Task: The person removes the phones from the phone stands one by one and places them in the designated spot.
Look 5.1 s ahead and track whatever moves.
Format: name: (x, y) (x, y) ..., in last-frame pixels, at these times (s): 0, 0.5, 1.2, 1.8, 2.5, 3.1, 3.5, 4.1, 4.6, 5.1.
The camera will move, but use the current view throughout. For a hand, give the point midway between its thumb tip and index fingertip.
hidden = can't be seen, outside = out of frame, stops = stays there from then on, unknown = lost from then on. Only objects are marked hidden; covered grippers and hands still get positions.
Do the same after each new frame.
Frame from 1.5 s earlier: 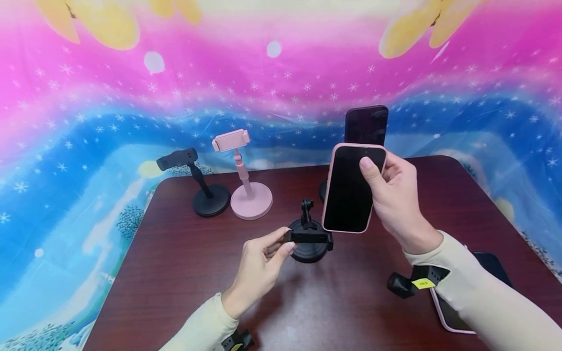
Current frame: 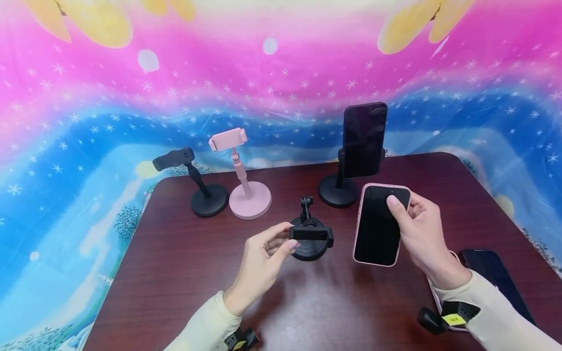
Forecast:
phone in pink case: (381, 224) (388, 237) (396, 244) (401, 251) (407, 255) (410, 259) (414, 263) (415, 270) (416, 279) (416, 280)
short black phone stand: (308, 232) (310, 232) (309, 227) (303, 211) (295, 194) (294, 183) stops
left hand: (298, 234) (305, 233) (304, 227) (298, 207) (291, 186) (289, 171) (286, 169) (289, 174) stops
right hand: (389, 199) (395, 212) (403, 219) (406, 227) (410, 229) (413, 234) (416, 237) (414, 244) (413, 252) (412, 252)

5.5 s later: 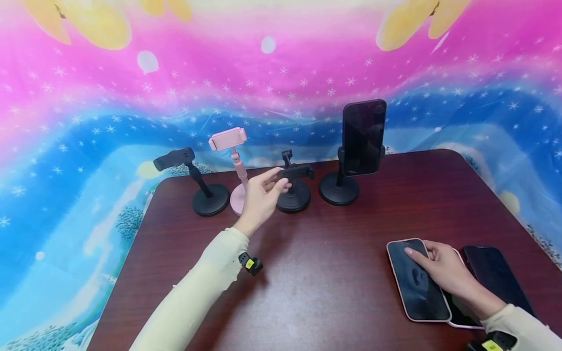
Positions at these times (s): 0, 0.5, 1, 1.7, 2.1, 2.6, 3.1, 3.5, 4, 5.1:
left hand: (290, 175) (289, 175) (289, 175) (289, 175) (289, 176) (289, 176) (287, 175) (287, 177) (283, 184) (289, 217)
right hand: (412, 253) (412, 250) (409, 247) (410, 251) (408, 250) (410, 253) (409, 254) (410, 253) (408, 250) (386, 246)

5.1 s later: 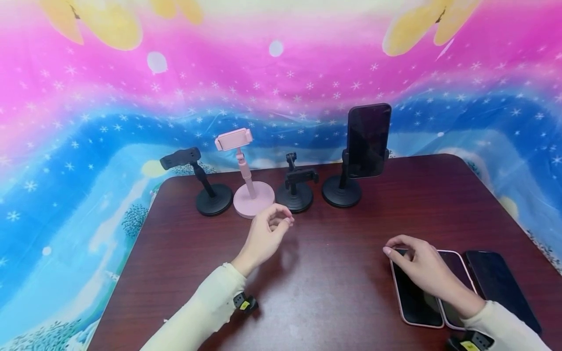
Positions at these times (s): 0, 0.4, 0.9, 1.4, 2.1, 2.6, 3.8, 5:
tall black phone stand: (342, 179) (342, 179) (342, 179) (342, 179) (342, 179) (342, 179) (342, 179) (353, 189)
left hand: (292, 218) (296, 224) (303, 224) (309, 219) (318, 212) (324, 211) (353, 169) (356, 154)
right hand: (388, 248) (381, 248) (380, 246) (381, 237) (385, 228) (385, 222) (391, 162) (381, 152)

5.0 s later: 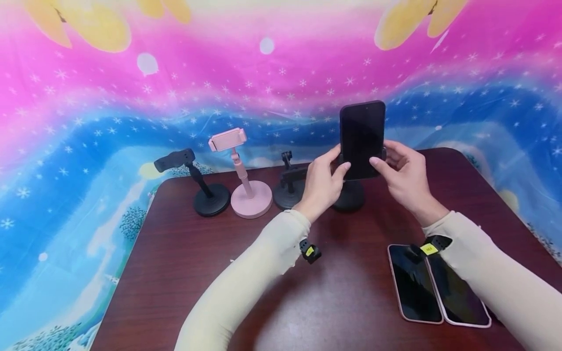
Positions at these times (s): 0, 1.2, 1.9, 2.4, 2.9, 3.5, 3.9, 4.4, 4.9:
phone in black case: (362, 140) (333, 183) (309, 205) (297, 208) (297, 210) (297, 211) (297, 209) stops
tall black phone stand: (350, 186) (323, 230) (306, 250) (298, 251) stops
left hand: (350, 151) (320, 196) (300, 218) (290, 223) stops
right hand: (376, 149) (351, 195) (329, 218) (317, 220) (313, 213) (299, 189) (294, 193) (294, 191) (293, 187)

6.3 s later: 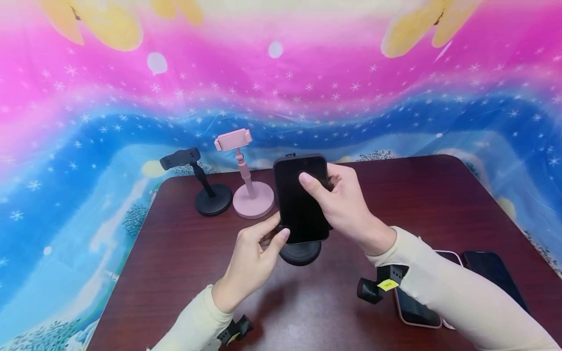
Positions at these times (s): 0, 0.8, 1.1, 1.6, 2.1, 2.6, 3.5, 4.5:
phone in black case: (302, 199) (303, 195) (304, 190) (305, 187) (330, 151) (329, 164) (349, 171) (365, 197)
right hand: (299, 175) (301, 169) (301, 164) (303, 159) (331, 128) (332, 135) (353, 138) (370, 167)

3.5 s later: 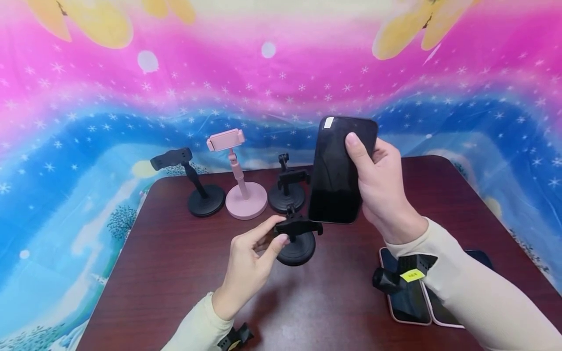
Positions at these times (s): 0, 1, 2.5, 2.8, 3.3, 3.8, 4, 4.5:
phone in black case: (342, 171) (358, 197) (373, 231) (376, 238) (376, 250) (376, 259) (374, 263) (373, 267)
tall black phone stand: (296, 239) (295, 238) (300, 233) (308, 225) (321, 211) (330, 200) (333, 195) (336, 189)
left hand: (290, 228) (291, 228) (291, 215) (299, 207) (313, 192) (326, 179) (331, 172) (337, 164)
right hand: (346, 138) (362, 167) (375, 208) (378, 216) (378, 232) (373, 241) (372, 243) (369, 243)

